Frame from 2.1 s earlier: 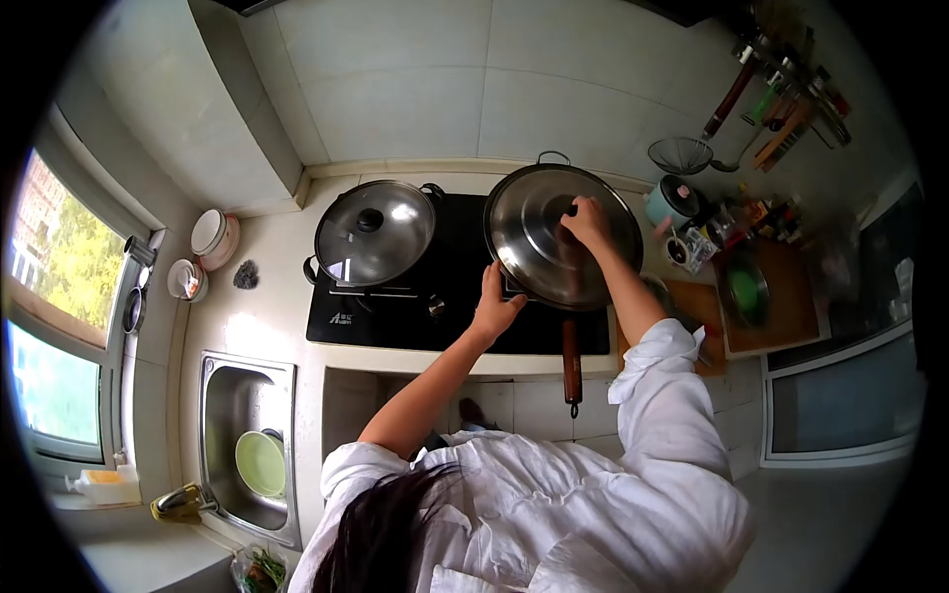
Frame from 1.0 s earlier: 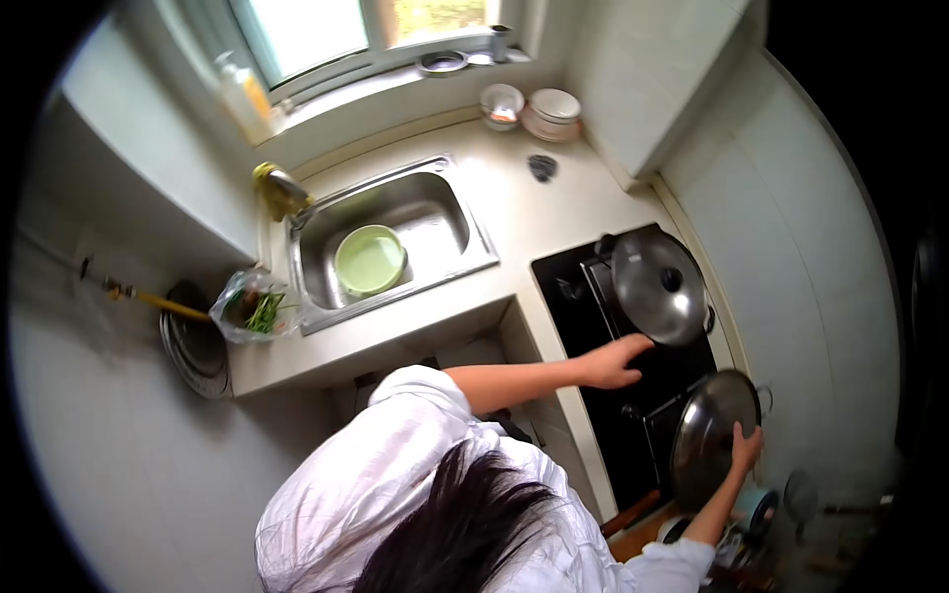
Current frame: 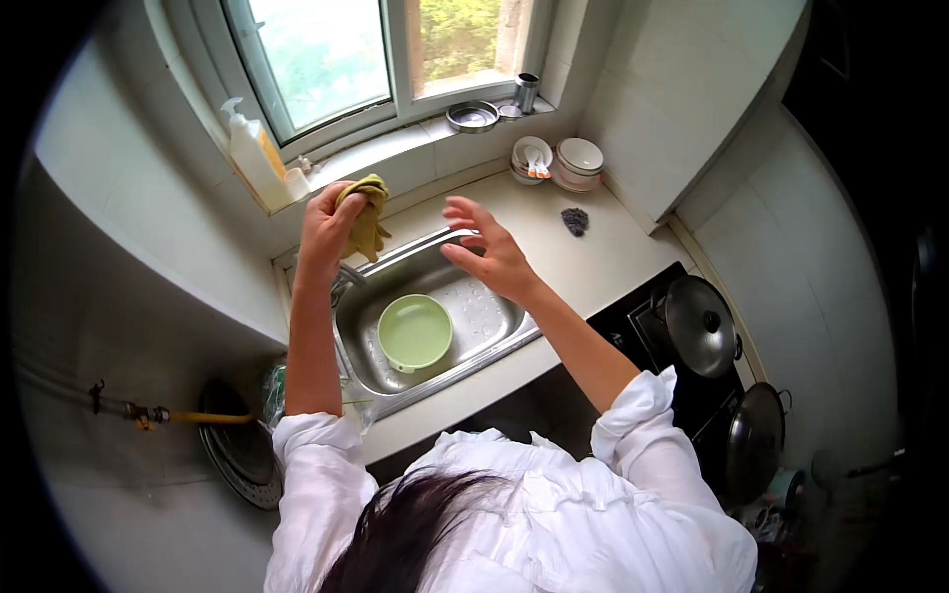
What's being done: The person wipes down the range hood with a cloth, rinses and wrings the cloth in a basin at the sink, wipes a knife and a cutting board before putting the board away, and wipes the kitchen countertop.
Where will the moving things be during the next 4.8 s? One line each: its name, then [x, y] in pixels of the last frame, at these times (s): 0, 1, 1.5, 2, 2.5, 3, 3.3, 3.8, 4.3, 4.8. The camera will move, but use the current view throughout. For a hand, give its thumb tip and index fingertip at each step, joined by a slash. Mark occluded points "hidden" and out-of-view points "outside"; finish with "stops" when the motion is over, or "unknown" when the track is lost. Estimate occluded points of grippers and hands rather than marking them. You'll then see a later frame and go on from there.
yellow-green cloth: [365, 215] [749, 323] [812, 355] [873, 400] hidden hidden [882, 136] hidden hidden hidden
left hand: [363, 187]/[370, 189] [759, 301]/[754, 290] [847, 329]/[850, 318] [849, 434]/[872, 426] [801, 268]/[805, 258] [752, 239]/[754, 238] [773, 270]/[774, 269] [799, 324]/[794, 323] [779, 302]/[770, 306] [720, 246]/[716, 252]
right hand: [437, 235]/[440, 198] [811, 339]/[802, 333] [826, 374]/[831, 381] [883, 421]/[894, 395] unknown

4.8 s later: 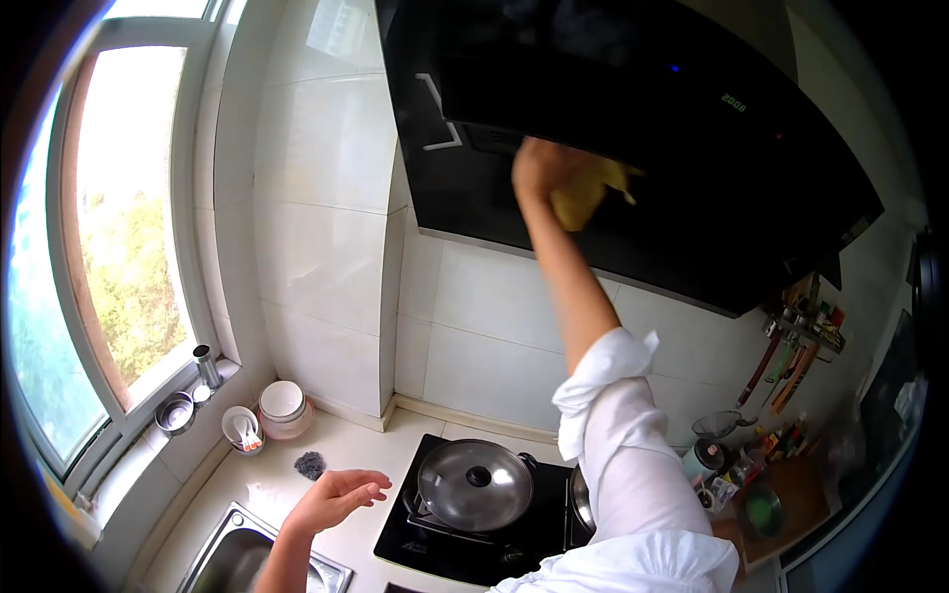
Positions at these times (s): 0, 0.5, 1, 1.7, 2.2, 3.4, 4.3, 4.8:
yellow-green cloth: [590, 190] [611, 190] [831, 300] [749, 242] [451, 133] [760, 260] [735, 158] [730, 150]
left hand: [377, 486]/[388, 482] [418, 366]/[416, 336] [797, 306]/[768, 278] [716, 245]/[714, 239] [361, 108]/[373, 105] [778, 265]/[760, 232] [770, 186]/[767, 164] [764, 185]/[755, 162]
right hand: [537, 120]/[564, 110] [605, 203]/[608, 189] [854, 270]/[845, 257] [781, 230]/[776, 219] [477, 130]/[496, 114] [762, 291]/[758, 265] [801, 207]/[799, 178] [806, 219]/[811, 189]

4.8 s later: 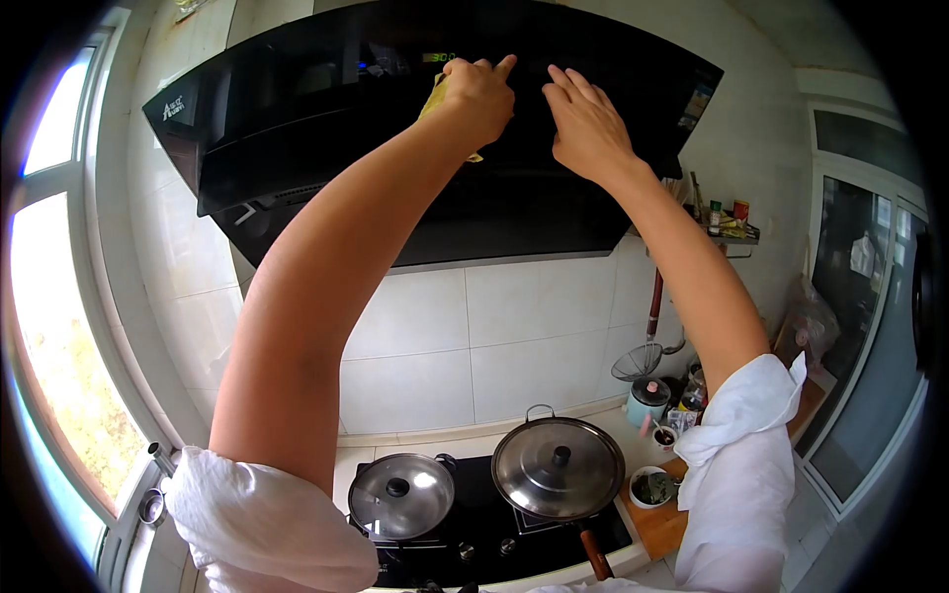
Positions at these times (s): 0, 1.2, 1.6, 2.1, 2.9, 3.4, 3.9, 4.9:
yellow-green cloth: [440, 107] [404, 509] [387, 576] [331, 557] [222, 545] [287, 582] outside outside
left hand: [496, 117]/[480, 101] [408, 509]/[402, 489] [384, 561]/[383, 565] [318, 573]/[297, 558] [230, 564]/[219, 552] outside/[292, 584] outside outside
right hand: [564, 124]/[555, 90] [435, 501]/[431, 478] [387, 567]/[387, 563] [337, 561]/[336, 552] [236, 564]/[224, 555] [307, 591]/[300, 586] outside outside

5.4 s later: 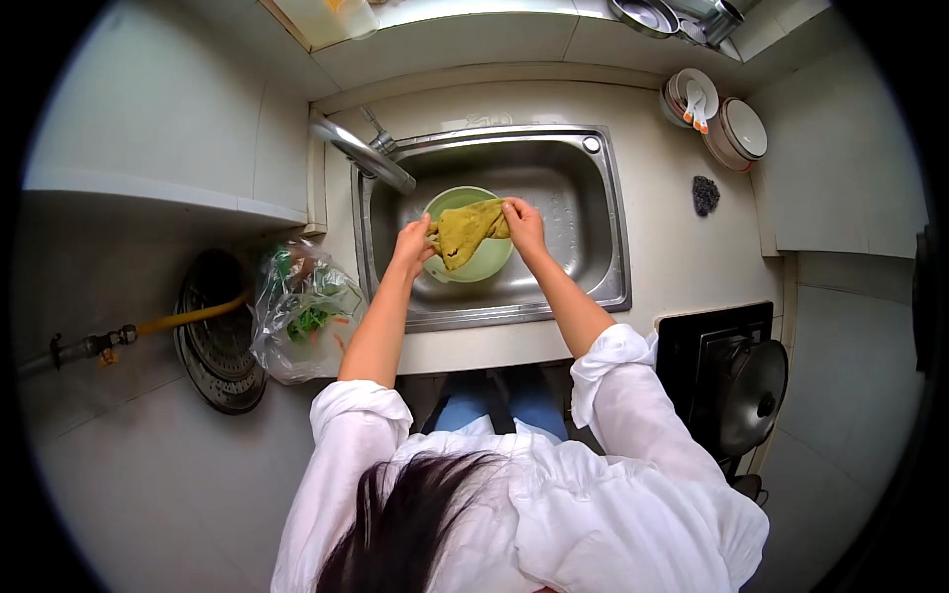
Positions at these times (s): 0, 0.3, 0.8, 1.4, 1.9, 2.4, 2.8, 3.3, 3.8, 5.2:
yellow-green cloth: [469, 231] [464, 231] [438, 235] [445, 229] [439, 232] [447, 227] [449, 232] [456, 237] [444, 239] [458, 247]
left hand: [427, 214]/[433, 221] [449, 233]/[448, 236] [426, 225]/[446, 227] [435, 227]/[423, 225] [437, 223]/[450, 225] [439, 230]/[432, 233] [443, 221]/[455, 224] [435, 230]/[433, 230] [441, 215]/[451, 218] [443, 222]/[453, 226]
right hand: [505, 205]/[503, 202] [473, 243]/[474, 230] [429, 236]/[430, 232] [461, 244]/[457, 226] [423, 232]/[431, 232] [459, 235]/[461, 213] [433, 240]/[435, 233] [470, 213]/[472, 209] [428, 251]/[436, 245] [452, 217]/[463, 225]

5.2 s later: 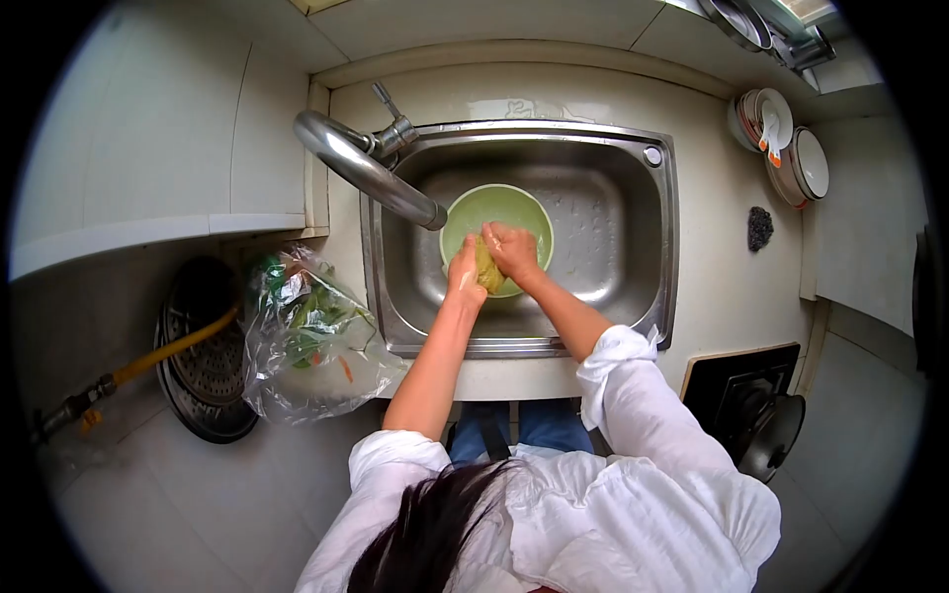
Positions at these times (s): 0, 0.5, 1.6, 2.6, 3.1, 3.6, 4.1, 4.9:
yellow-green cloth: [488, 265] [485, 253] [490, 251] [513, 281] [541, 280] [534, 275] [542, 274] [552, 273]
left hand: [473, 234]/[484, 236] [471, 236]/[461, 233] [476, 220]/[485, 217] [546, 299]/[543, 279] [533, 281]/[526, 269] [554, 315]/[538, 306] [596, 409]/[537, 395] [540, 279]/[537, 267]
right hand: [484, 231]/[496, 239] [491, 248]/[492, 239] [495, 265]/[498, 249] [559, 298]/[530, 285] [542, 271]/[528, 238] [579, 361]/[567, 336] [559, 338]/[562, 325] [543, 282]/[548, 266]

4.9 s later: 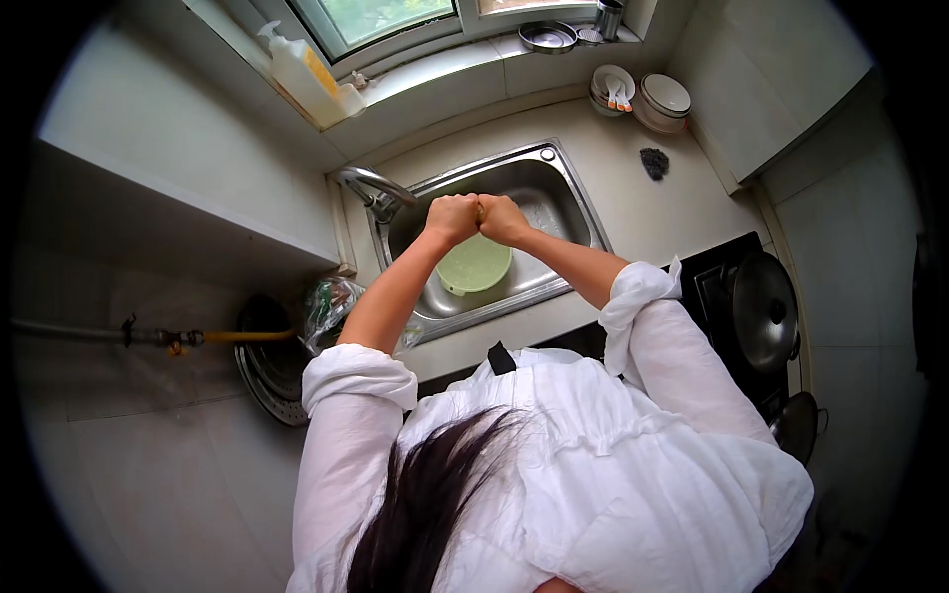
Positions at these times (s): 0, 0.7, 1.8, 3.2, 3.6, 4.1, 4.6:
yellow-green cloth: [479, 212] [489, 295] [542, 243] [617, 499] [635, 576] [685, 559] [707, 537]
left hand: [473, 216]/[469, 210] [496, 301]/[488, 289] [525, 228]/[527, 206] [616, 494]/[624, 501] [652, 579]/[654, 570] [699, 551]/[703, 546] [726, 535]/[729, 520]
right hand: [476, 219]/[478, 213] [509, 313]/[513, 295] [546, 225]/[542, 224] [633, 491]/[632, 482] [648, 575]/[650, 568] [692, 567]/[691, 559] [708, 579]/[723, 574]

